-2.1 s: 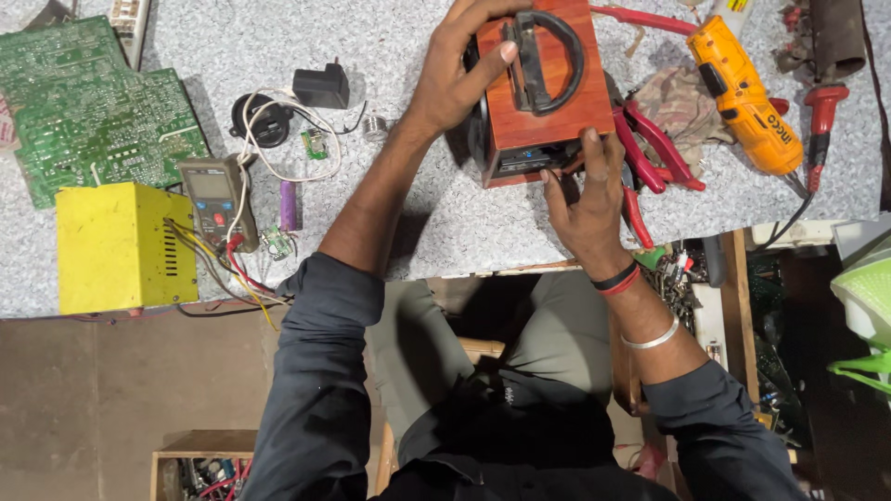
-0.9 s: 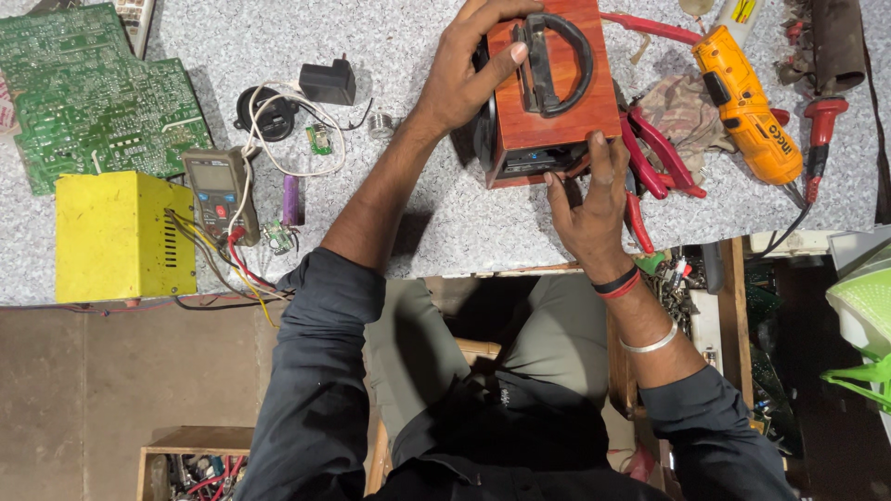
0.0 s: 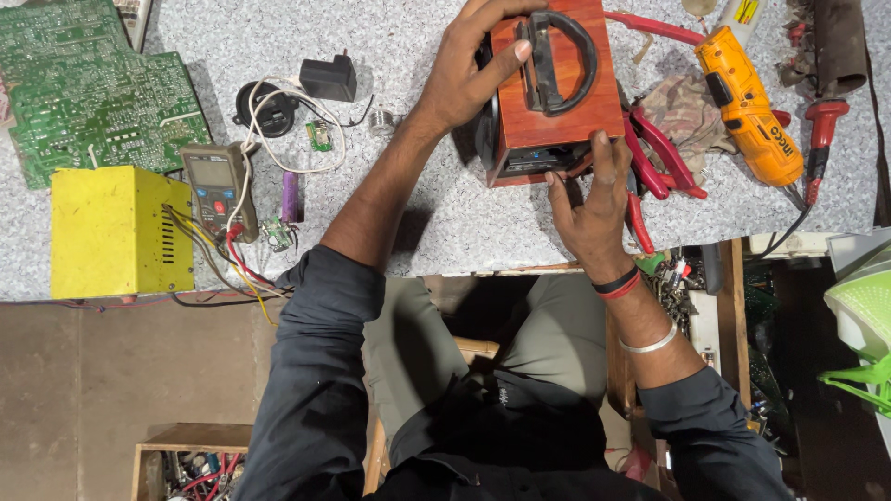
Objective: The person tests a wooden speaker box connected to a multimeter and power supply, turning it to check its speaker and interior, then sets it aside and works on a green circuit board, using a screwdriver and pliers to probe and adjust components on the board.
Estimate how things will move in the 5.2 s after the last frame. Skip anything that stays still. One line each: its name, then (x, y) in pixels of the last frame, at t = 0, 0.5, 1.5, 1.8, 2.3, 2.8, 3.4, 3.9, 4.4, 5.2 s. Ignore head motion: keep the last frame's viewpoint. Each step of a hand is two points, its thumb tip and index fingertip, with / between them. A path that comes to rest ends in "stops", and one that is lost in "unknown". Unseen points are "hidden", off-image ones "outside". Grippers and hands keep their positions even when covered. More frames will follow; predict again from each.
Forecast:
wooden speaker box with black handle: (550, 88) (548, 99) (535, 94) (538, 100) (543, 105) (542, 106) (541, 105) (544, 110) stops
left hand: (526, 52)/(535, 9) (523, 64)/(532, 22) (506, 60)/(512, 18) (512, 66)/(518, 26) (515, 69)/(523, 30) (517, 72)/(520, 31) (516, 72)/(520, 32) (521, 76)/(524, 38) stops
right hand: (552, 175)/(600, 134) (550, 182)/(597, 143) (540, 180)/(584, 138) (544, 185)/(588, 145) (547, 188)/(592, 149) stops

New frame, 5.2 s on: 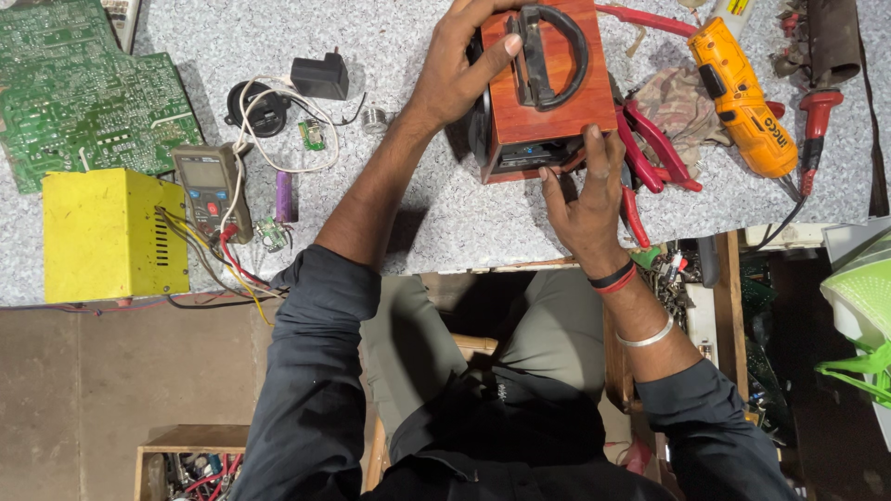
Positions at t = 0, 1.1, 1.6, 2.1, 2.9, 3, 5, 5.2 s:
wooden speaker box with black handle: (542, 84) (556, 88) (558, 97) (557, 103) (538, 99) (537, 100) (562, 104) (557, 108)
left hand: (516, 46)/(524, 5) (531, 48)/(533, 6) (534, 58)/(535, 18) (535, 67)/(537, 27) (513, 63)/(522, 15) (513, 62)/(524, 14) unknown
right hand: (546, 170)/(592, 126) (558, 171)/(606, 129) (559, 179)/(608, 139) (559, 184)/(606, 147) (545, 187)/(592, 148) (543, 187)/(590, 147) (561, 155)/(600, 122) (556, 157)/(595, 125)

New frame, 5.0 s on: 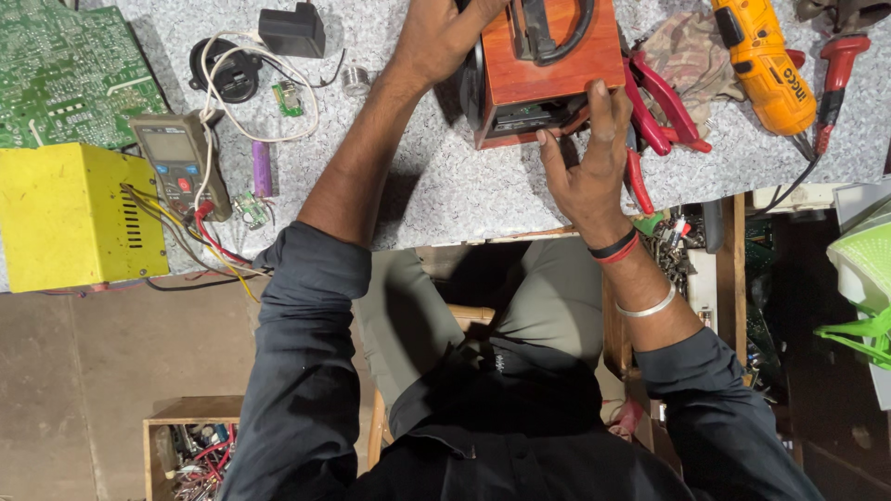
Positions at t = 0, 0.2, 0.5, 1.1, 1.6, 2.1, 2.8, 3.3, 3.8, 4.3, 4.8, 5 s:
wooden speaker box with black handle: (544, 58) (538, 64) (534, 65) (530, 63) (548, 49) (500, 46) (445, 54) (470, 42) (611, 14) outside (523, 7) (522, 12)
right hand: (544, 131)/(598, 83) (538, 133)/(590, 88) (535, 135)/(584, 88) (535, 155)/(591, 106) (548, 167)/(621, 110) (515, 172)/(579, 113) (477, 183)/(528, 126) (495, 168)/(550, 108) (594, 175)/(704, 99) (530, 129)/(603, 52) (529, 108)/(584, 44) (527, 108)/(580, 47)

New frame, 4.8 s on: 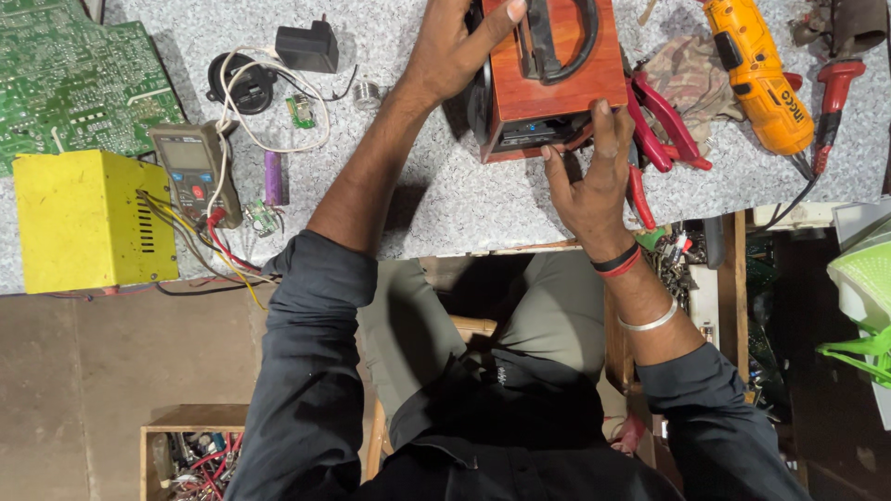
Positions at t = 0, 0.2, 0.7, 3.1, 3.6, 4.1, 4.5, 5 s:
wooden speaker box with black handle: (548, 67) (547, 70) (542, 95) (540, 36) (548, 30) (557, 25) (559, 21) hidden
left hand: (518, 12)/outside (515, 20)/outside (511, 49)/(517, 16) outside unknown
right hand: (549, 148)/(601, 103) (547, 148)/(598, 105) (545, 182)/(601, 140) (567, 166)/(575, 131) (574, 153)/(580, 124) (584, 152)/(588, 123) (585, 153)/(591, 123) (631, 171)/(637, 141)

